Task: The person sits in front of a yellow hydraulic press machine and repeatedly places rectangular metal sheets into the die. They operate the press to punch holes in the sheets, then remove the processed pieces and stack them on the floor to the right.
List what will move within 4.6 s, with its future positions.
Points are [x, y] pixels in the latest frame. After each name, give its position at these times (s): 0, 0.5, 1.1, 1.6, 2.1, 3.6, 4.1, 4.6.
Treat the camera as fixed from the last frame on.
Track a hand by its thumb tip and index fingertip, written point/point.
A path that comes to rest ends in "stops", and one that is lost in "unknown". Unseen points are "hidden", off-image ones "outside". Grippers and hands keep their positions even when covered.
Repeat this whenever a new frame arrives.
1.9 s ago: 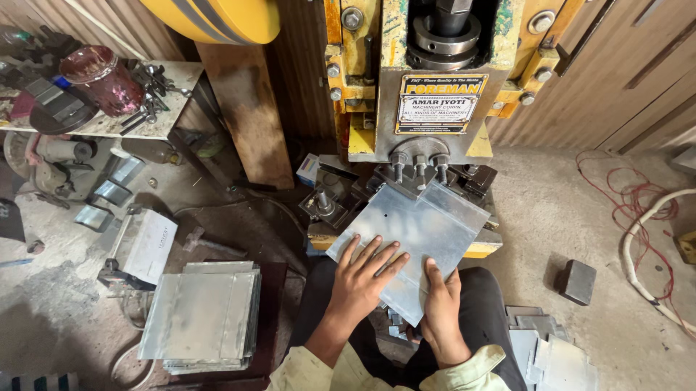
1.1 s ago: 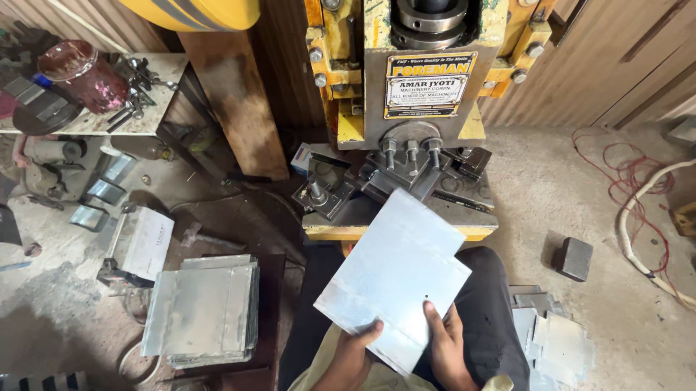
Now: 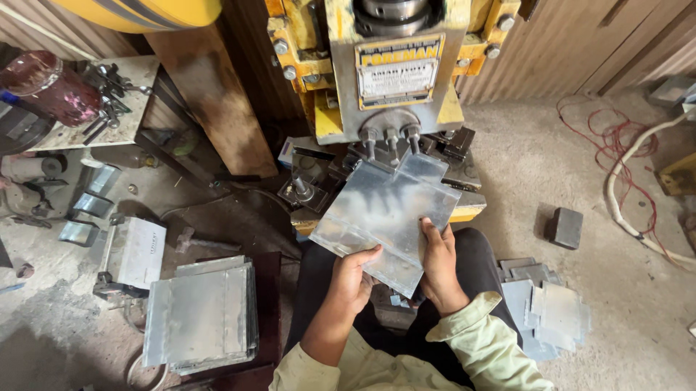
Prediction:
galvanized metal sheet: [386, 220] [388, 258] [388, 209] [406, 213] [386, 256] [497, 270] [592, 297] [526, 309]
galvanized metal sheet: [197, 316] [197, 316] [197, 316] [197, 316] [197, 316] [197, 316] [234, 291] [264, 271]
left hand: [376, 248]/[381, 240] [342, 302]/[383, 274] [402, 302]/[403, 263] [380, 251]/[403, 232] [363, 307]/[365, 293] [244, 273]/[225, 267] unknown
right hand: [427, 220]/[422, 212] [434, 261]/[447, 241] [417, 219]/[420, 206] [443, 218]/[433, 211] [418, 294]/[418, 284] [522, 293]/[520, 286] [634, 343]/[623, 327] [570, 331]/[569, 322]

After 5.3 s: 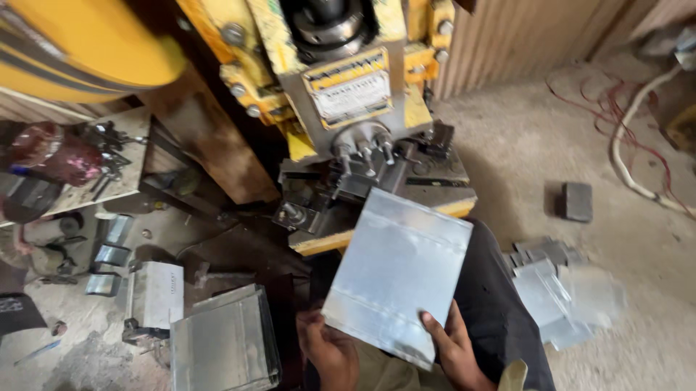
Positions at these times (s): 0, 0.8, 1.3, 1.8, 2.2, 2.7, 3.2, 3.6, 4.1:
galvanized metal sheet: [398, 275] [385, 231] [395, 254] [392, 252] [391, 232] [391, 231] [419, 259] [399, 225] [406, 241]
left hand: [317, 314]/[318, 312] [375, 268]/[392, 246] [380, 292]/[389, 270] [391, 291]/[387, 269] [385, 260]/[387, 248] [388, 264]/[384, 246] [396, 340]/[412, 305] [378, 292]/[400, 251] [381, 284]/[397, 265]
right hand: [426, 313]/[429, 292] [416, 247]/[415, 234] [445, 245]/[424, 236] [431, 248]/[430, 234] [447, 222]/[431, 217] [438, 245]/[428, 215] [450, 272]/[451, 260] [434, 226]/[432, 217] [453, 241]/[430, 236]

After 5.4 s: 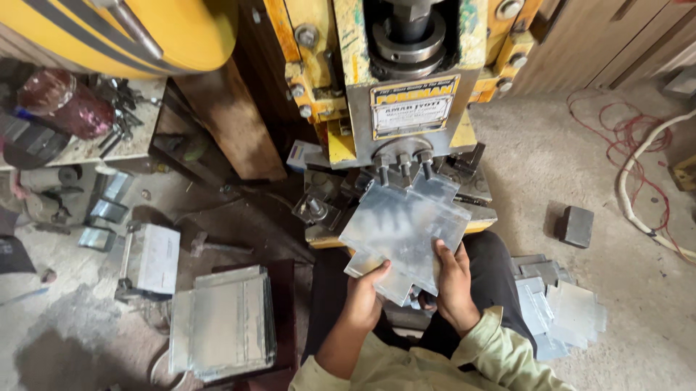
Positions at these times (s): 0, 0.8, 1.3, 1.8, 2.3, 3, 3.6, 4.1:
galvanized metal sheet: [405, 234] [419, 232] [496, 260] [544, 308] stops
galvanized metal sheet: [219, 325] [219, 325] [219, 325] [219, 325] [219, 325] [211, 320] [209, 311] [393, 277]
left hand: [386, 264]/[384, 251] [389, 269]/[392, 253] [472, 313]/[478, 305] [414, 300]/[419, 291] [265, 297]/[239, 284] [261, 289]/[251, 277] [186, 319]/[179, 312] [310, 300]/[302, 293]
right hand: [441, 243]/[438, 229] [446, 244]/[443, 228] [547, 296]/[545, 281] [614, 357]/[621, 357] [408, 283]/[403, 277] [341, 327]/[336, 324] [348, 325]/[341, 324] [396, 340]/[395, 319]

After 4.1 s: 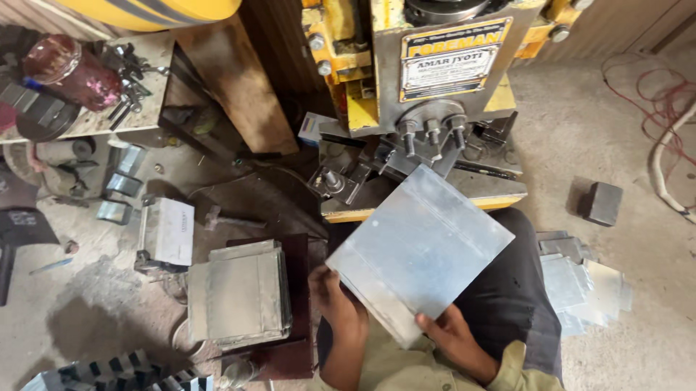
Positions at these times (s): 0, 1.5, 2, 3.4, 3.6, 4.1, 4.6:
galvanized metal sheet: [420, 251] [418, 243] [419, 217] [434, 198] [440, 199] [422, 243] [423, 207]
left hand: [334, 274]/[325, 267] [401, 296]/[389, 276] [412, 257]/[405, 230] [406, 257]/[437, 227] [419, 244]/[441, 224] [393, 290]/[394, 278] [398, 246]/[392, 224]
right hand: [421, 314]/[419, 293] [453, 271]/[457, 251] [462, 213]/[462, 196] [461, 207]/[465, 192] [467, 207]/[464, 193] [453, 269]/[455, 251] [459, 211]/[463, 193]

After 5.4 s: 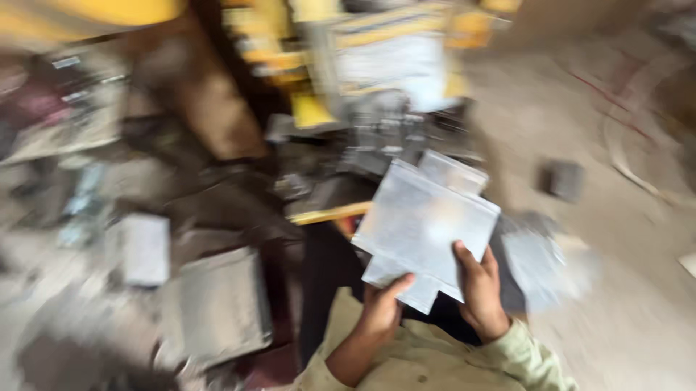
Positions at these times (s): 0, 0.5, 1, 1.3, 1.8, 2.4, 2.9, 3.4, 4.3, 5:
galvanized metal sheet: [426, 230] [609, 269] [545, 271] stops
galvanized metal sheet: [214, 310] [214, 310] [214, 310] [214, 310] [214, 310] [252, 288] [404, 232] [392, 212] [397, 241] [388, 211]
left hand: [413, 277]/[405, 254] [534, 336]/[534, 338] [321, 272]/[318, 262] [282, 280]/[263, 269] [264, 277]/[251, 261] [180, 335]/[154, 333] [314, 279]/[292, 269] [376, 259]/[399, 230] [381, 296]/[380, 275] [376, 246]/[369, 228]
right hand: [461, 243]/[459, 229] [657, 323]/[643, 312] [506, 237]/[506, 231] [332, 284]/[327, 278] [327, 297]/[322, 296] [330, 320]/[320, 308] [427, 273]/[424, 256] [424, 226]/[415, 217] [433, 261]/[433, 241] [455, 215]/[480, 195]

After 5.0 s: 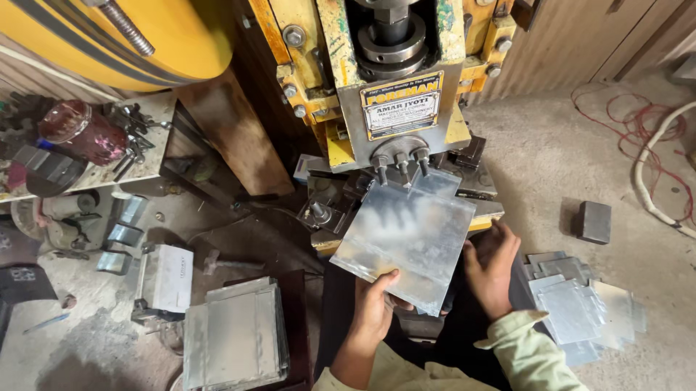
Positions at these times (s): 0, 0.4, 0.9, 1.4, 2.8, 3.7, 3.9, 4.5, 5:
galvanized metal sheet: [405, 239] [434, 266] [407, 229] [412, 230] [408, 228] [604, 320] [604, 320] hidden hidden
left hand: [393, 272]/[386, 256] [387, 371]/[416, 333] [421, 325]/[426, 277] [393, 267]/[408, 249] [396, 264]/[390, 248] [473, 308]/[476, 283] [376, 287]/[376, 274] [287, 311]/[264, 295] [274, 334]/[269, 314]
right hand: [470, 245]/[494, 225] [466, 296]/[472, 281] [445, 241]/[439, 228] [449, 237]/[438, 226] [443, 231]/[437, 221] [654, 389]/[641, 386] [631, 367]/[621, 360] [336, 346]/[330, 336] [339, 338]/[333, 336]

